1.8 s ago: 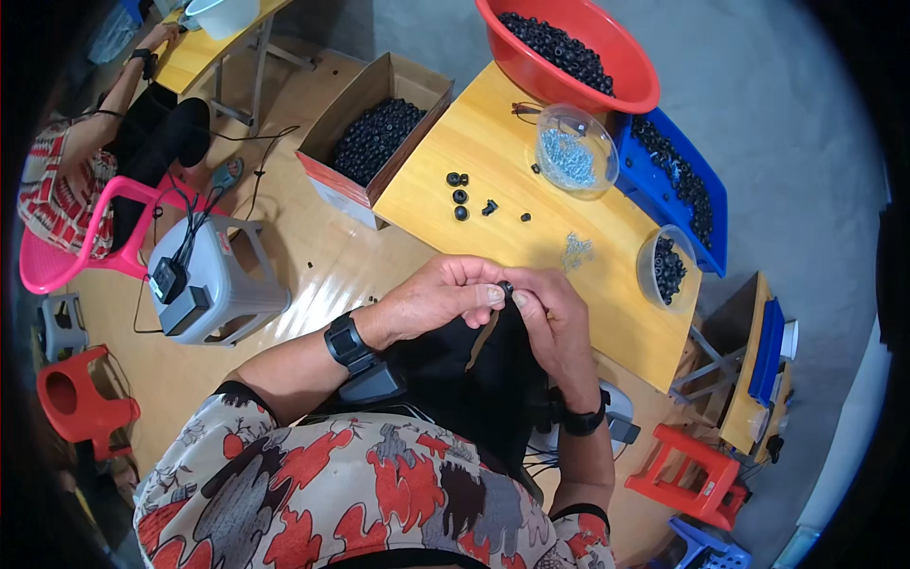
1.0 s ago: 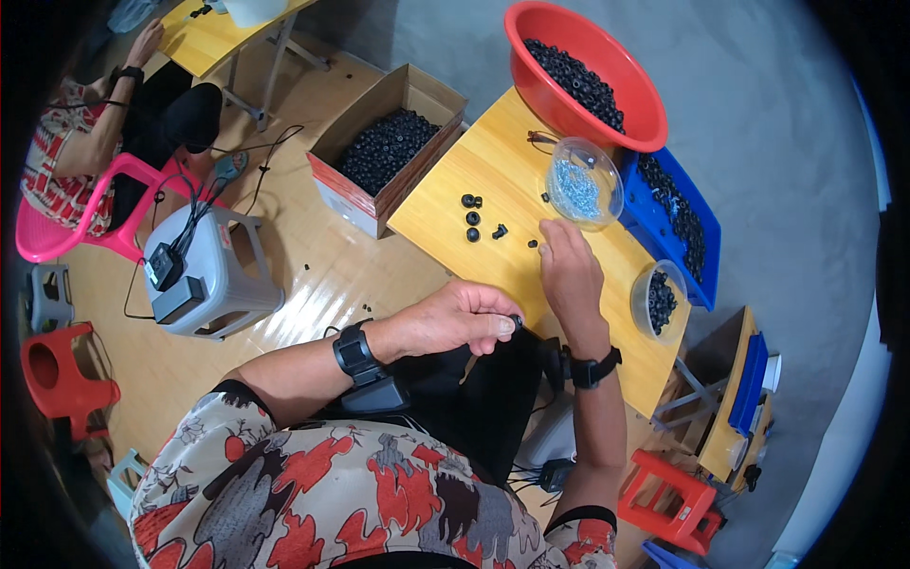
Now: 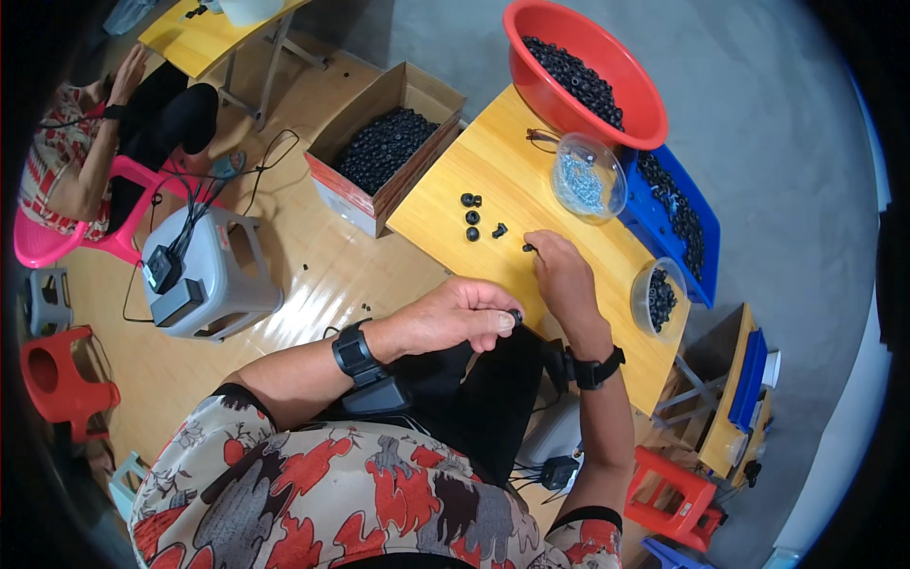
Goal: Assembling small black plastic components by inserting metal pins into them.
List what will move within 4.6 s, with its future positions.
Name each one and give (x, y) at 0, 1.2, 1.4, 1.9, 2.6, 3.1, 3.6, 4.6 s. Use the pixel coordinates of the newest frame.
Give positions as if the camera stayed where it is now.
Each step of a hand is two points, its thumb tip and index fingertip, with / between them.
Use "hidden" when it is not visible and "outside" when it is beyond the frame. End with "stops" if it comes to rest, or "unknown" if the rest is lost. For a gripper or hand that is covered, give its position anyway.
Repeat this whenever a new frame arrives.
small black plastic cap: hidden (539, 289) (527, 306) (524, 312) (523, 317) (527, 317) (525, 314) hidden
right hand: (544, 256)/(533, 238) (540, 292)/(542, 279) (526, 310)/(525, 299) (529, 313)/(524, 303) (527, 317)/(523, 306) (523, 316)/(519, 308) (523, 313)/(521, 304) (518, 310)/(517, 300)

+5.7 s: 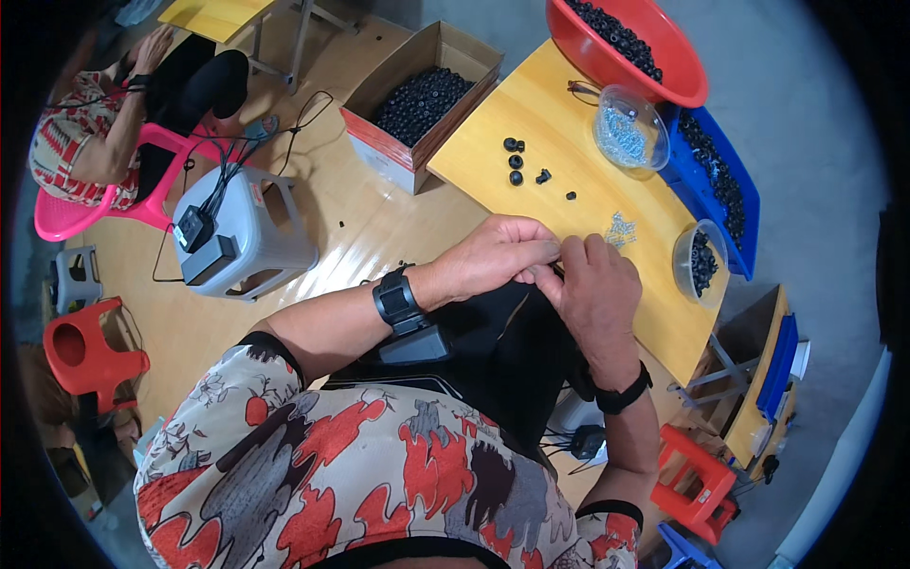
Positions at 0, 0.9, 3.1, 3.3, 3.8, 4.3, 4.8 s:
left hand: (555, 245)/(559, 262) (557, 259)/(555, 283) (549, 251)/(552, 267) (561, 261)/(560, 275) (559, 248)/(563, 263) (558, 256)/(560, 273) (561, 260)/(560, 281)
right hand: (533, 269)/(573, 259) (541, 271)/(582, 279) (532, 264)/(565, 259) (547, 270)/(576, 271) (545, 262)/(570, 244) (532, 274)/(573, 261) (543, 275)/(583, 272)

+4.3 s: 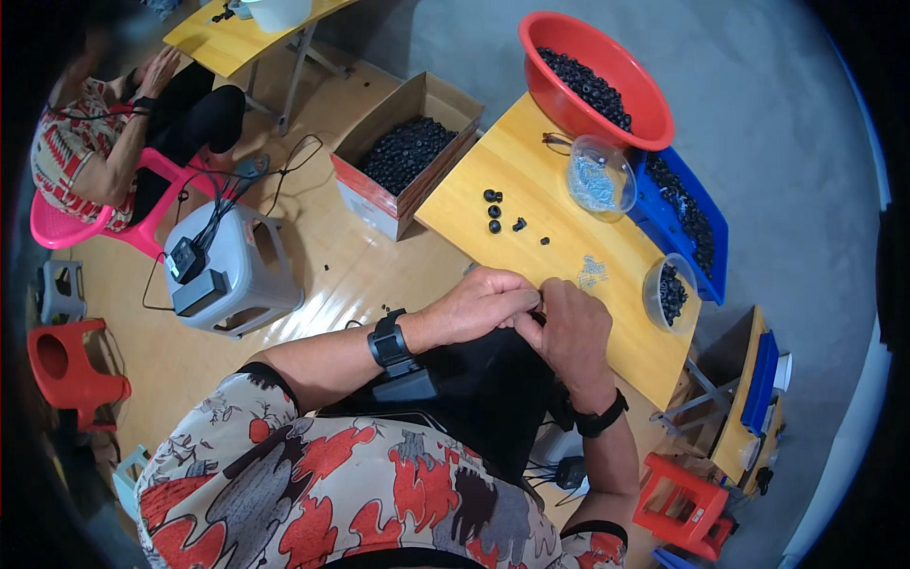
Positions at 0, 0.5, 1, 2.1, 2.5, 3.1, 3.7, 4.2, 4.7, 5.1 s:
black plastic wheel: (495, 226) (495, 226) (495, 226) (495, 226) (495, 226) (498, 224) (532, 312) (532, 319) stops
left hand: (532, 298)/(535, 314) (535, 301)/(535, 320) (528, 307)/(530, 320) (526, 323)/(525, 327) (528, 333)/(525, 334) (532, 337)/(527, 335) (523, 325)/(537, 303) (518, 332)/(530, 314) (513, 331)/(527, 314) (511, 330)/(525, 315)
right hand: (509, 315)/(546, 302) (519, 316)/(556, 312) (512, 313)/(543, 311) (629, 293)/(636, 286) (548, 253)/(558, 236) (499, 236)/(508, 221) (533, 318)/(526, 311) (586, 306)/(585, 302) (604, 289)/(605, 286) (612, 293)/(612, 287)

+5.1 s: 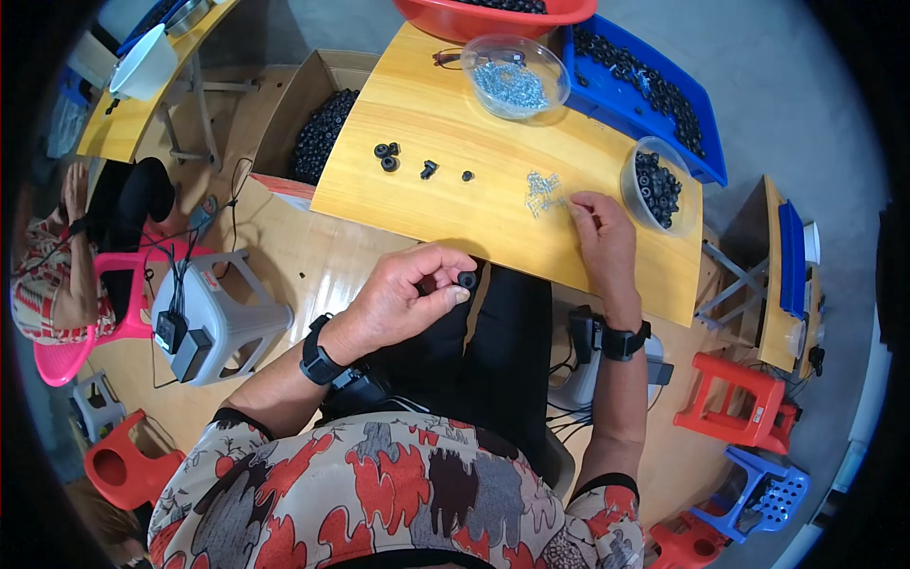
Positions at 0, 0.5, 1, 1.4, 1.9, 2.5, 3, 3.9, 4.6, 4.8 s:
small metal pin: hidden hidden hidden (513, 188) (508, 225) (515, 217) (520, 196) (517, 202) (513, 208) (509, 208)
right hand: (583, 206)/(582, 199) (542, 218)/(552, 211) (546, 214)/(551, 210) (521, 198)/(524, 190) (520, 228)/(528, 223) (517, 226)/(526, 218) (563, 211)/(563, 200) (545, 215)/(541, 205) (528, 214)/(531, 205) (538, 186)/(541, 175)

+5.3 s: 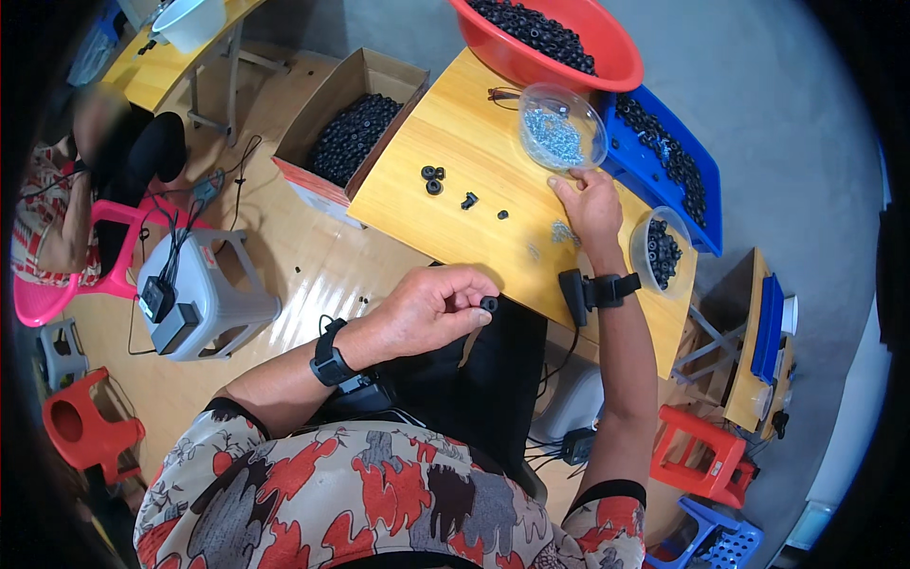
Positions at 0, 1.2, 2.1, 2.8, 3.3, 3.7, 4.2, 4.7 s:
black plastic wheel: (488, 304) (489, 287) (490, 288) (491, 296) (497, 300) (495, 293) (487, 284) (489, 288)
small black plastic cap: (502, 215) (502, 215) (502, 215) (502, 215) (502, 215) (507, 210) (503, 261) (512, 276)
left hand: (484, 317)/(492, 296) (487, 300)/(497, 277) (488, 304)/(496, 277) (490, 308)/(498, 288) (494, 317)/(499, 296) (494, 308)/(498, 290) (491, 298)/(498, 283) (488, 304)/(493, 284)
right hand: (557, 182)/(573, 170) (508, 287)/(511, 277) (518, 293)/(522, 285) (510, 300)/(507, 289) (529, 261)/(531, 251) (516, 215)/(515, 201) (507, 268)/(500, 248) (515, 281)/(504, 264)

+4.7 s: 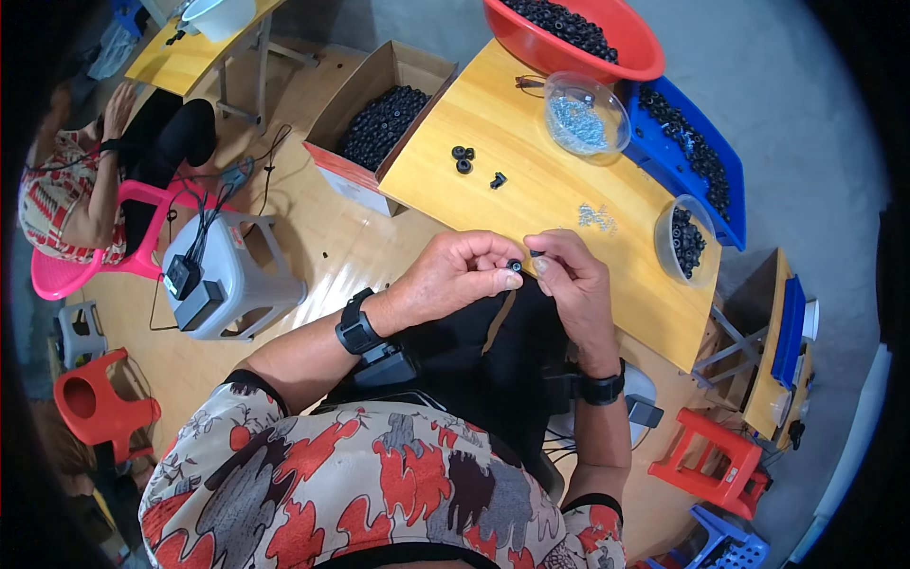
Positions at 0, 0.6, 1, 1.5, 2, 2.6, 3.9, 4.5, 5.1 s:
black plastic wheel: (515, 266) (514, 268) (515, 269) (520, 272) (521, 267) (523, 261) (527, 278) (527, 281) (522, 291)
small black plastic cap: (537, 253) (527, 267) (521, 269) hidden hidden hidden hidden hidden hidden
left hand: (514, 281)/(519, 263) (516, 284)/(520, 263) (516, 286)/(520, 263) (512, 274)/(519, 266) (515, 272)/(529, 275) (511, 253)/(522, 265) (516, 260)/(528, 277) (516, 264)/(521, 291) (518, 273)/(519, 302)
right hand: (541, 260)/(531, 242) (538, 269)/(535, 257) (530, 271)/(530, 255) (531, 272)/(532, 259) (528, 275)/(529, 262) (501, 279)/(531, 245) (500, 293)/(544, 271) (507, 285)/(545, 280) (502, 298)/(536, 289)

